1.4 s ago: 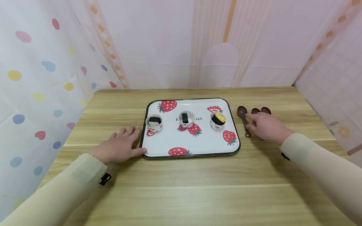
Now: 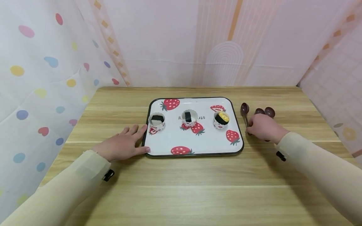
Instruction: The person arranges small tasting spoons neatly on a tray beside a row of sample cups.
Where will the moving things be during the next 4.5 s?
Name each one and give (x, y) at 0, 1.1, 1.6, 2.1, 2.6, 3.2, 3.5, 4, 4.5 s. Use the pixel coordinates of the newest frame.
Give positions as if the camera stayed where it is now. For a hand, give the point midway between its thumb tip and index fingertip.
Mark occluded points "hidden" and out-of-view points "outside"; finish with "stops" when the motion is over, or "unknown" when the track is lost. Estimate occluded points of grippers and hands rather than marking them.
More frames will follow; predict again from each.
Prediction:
brown plastic spoon: (246, 118) (216, 101) (190, 108) (178, 116) (175, 120) (174, 122) (174, 122) stops
right hand: (239, 132) (208, 117) (183, 124) (171, 132) (168, 135) (166, 136) (167, 136) (168, 139) (169, 140)

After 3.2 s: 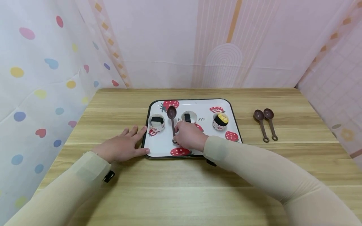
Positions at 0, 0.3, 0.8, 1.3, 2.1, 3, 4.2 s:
right hand: (166, 138) (167, 137) (168, 140) (169, 141) (173, 128) (245, 110) (258, 129)

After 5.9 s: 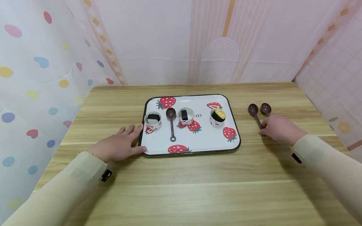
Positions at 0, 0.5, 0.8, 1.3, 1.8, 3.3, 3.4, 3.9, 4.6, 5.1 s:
brown plastic spoon: (257, 119) (257, 118) (256, 114) (248, 111) (243, 111) (234, 111) (233, 111) (231, 111) (228, 112) (226, 113)
right hand: (252, 133) (251, 132) (249, 128) (240, 125) (235, 126) (227, 126) (227, 126) (224, 126) (222, 127) (220, 128)

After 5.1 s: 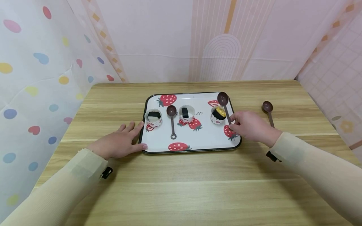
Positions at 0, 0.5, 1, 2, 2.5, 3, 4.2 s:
brown plastic spoon: (227, 111) (226, 111) (225, 112) (224, 115) (224, 115) (224, 115) (212, 115)
right hand: (221, 126) (220, 126) (220, 126) (219, 129) (218, 129) (218, 129) (207, 130)

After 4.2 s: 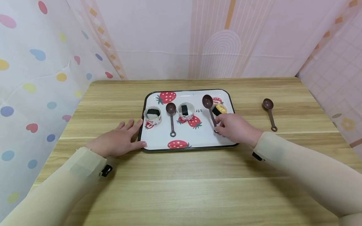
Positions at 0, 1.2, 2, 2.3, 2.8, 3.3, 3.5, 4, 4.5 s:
brown plastic spoon: (212, 113) (207, 118) stops
right hand: (206, 128) (200, 129) (200, 132) (200, 131) (201, 130) (224, 114) (244, 113) (252, 120) (249, 125)

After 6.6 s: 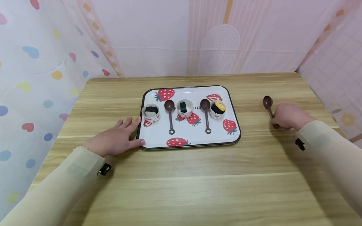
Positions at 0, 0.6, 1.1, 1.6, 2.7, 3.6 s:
brown plastic spoon: (271, 112) (252, 102) (238, 108) (235, 110) (230, 113) hidden
right hand: (265, 125) (246, 117) (232, 121) (228, 123) (224, 125) unknown

